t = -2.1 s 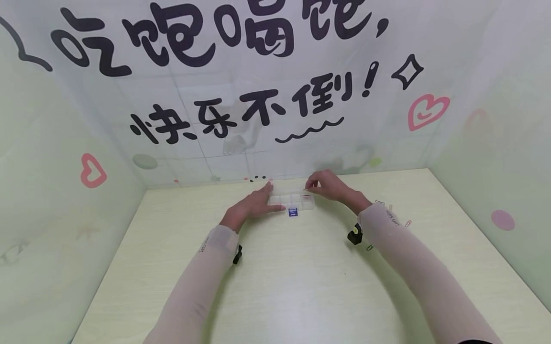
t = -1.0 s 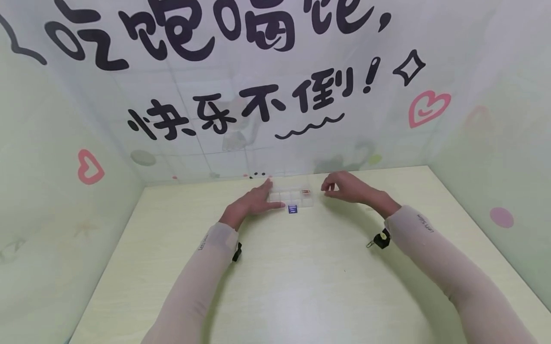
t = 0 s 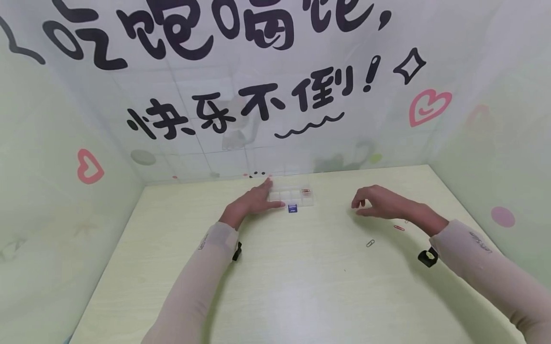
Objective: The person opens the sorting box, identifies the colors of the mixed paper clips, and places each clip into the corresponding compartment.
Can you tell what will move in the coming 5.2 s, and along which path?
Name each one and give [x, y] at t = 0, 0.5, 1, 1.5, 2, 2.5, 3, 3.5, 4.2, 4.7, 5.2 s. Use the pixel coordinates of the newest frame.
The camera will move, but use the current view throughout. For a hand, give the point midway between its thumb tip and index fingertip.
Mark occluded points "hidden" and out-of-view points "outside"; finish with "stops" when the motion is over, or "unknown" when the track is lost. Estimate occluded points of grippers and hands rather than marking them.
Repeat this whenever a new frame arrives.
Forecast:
green paper clip: [370, 243] [370, 243] [370, 243] [370, 243] [367, 241] [362, 232] [347, 219] [331, 207] [313, 197] [307, 195] [307, 198]
right hand: [347, 212] [357, 229] [362, 242] [363, 243] [363, 242] [358, 230] [344, 218] [327, 205] [309, 195] [302, 193] [303, 194]

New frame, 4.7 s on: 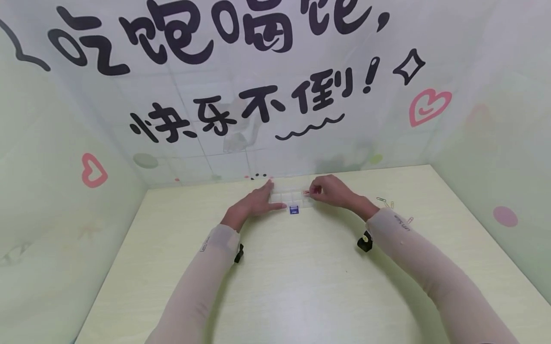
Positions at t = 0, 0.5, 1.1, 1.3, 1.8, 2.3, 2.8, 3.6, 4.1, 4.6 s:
right hand: [303, 195] [304, 195] [316, 193] [321, 193] [335, 193] [351, 191] [366, 193] [372, 199] stops

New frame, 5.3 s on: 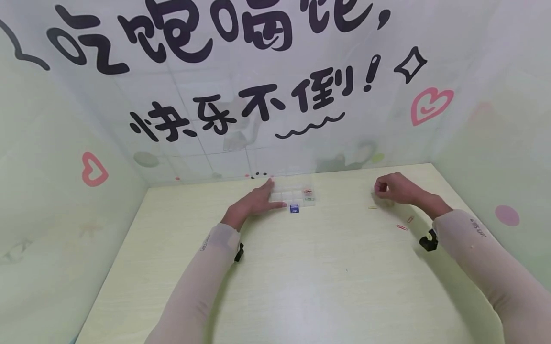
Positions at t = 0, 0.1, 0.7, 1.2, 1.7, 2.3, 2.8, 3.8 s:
green paper clip: [375, 195] [372, 194] [360, 195] [345, 194] [328, 193] [312, 195] [308, 196] [308, 197]
right hand: [368, 194] [367, 194] [356, 194] [342, 194] [324, 194] [308, 194] [302, 196] [333, 194]

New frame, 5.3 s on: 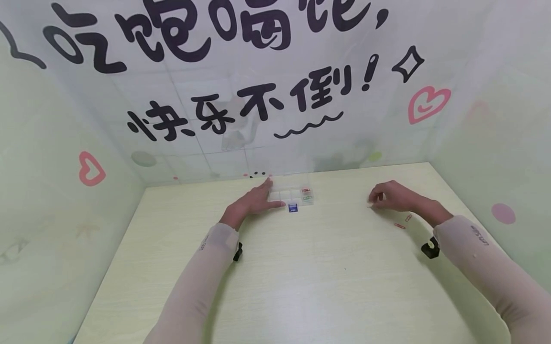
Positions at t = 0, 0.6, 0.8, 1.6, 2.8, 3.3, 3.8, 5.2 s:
yellow paper clip: [371, 206] [371, 206] [371, 206] [368, 205] [333, 194] [317, 189] [303, 188] [296, 193]
right hand: [363, 205] [363, 207] [364, 207] [362, 205] [327, 193] [311, 189] [297, 188] [303, 186]

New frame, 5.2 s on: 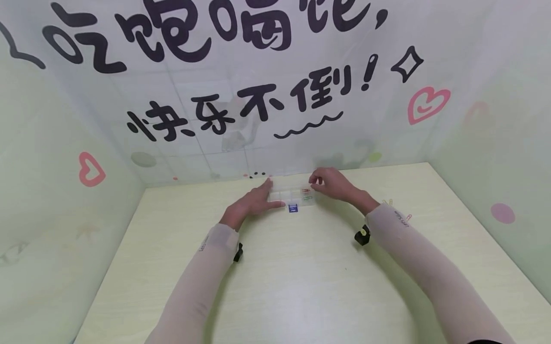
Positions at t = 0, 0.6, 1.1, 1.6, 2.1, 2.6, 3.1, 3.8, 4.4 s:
right hand: [303, 185] [323, 185] [341, 188] [361, 193] [372, 196] [376, 202] stops

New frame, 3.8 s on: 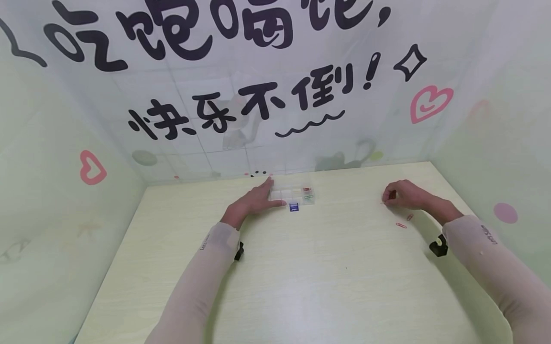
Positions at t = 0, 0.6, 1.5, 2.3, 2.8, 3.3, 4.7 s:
yellow paper clip: [384, 202] [382, 201] [358, 193] [336, 188] [318, 185] [303, 185] [298, 191]
right hand: [377, 203] [376, 201] [353, 193] [330, 188] [312, 185] [297, 184] [310, 188]

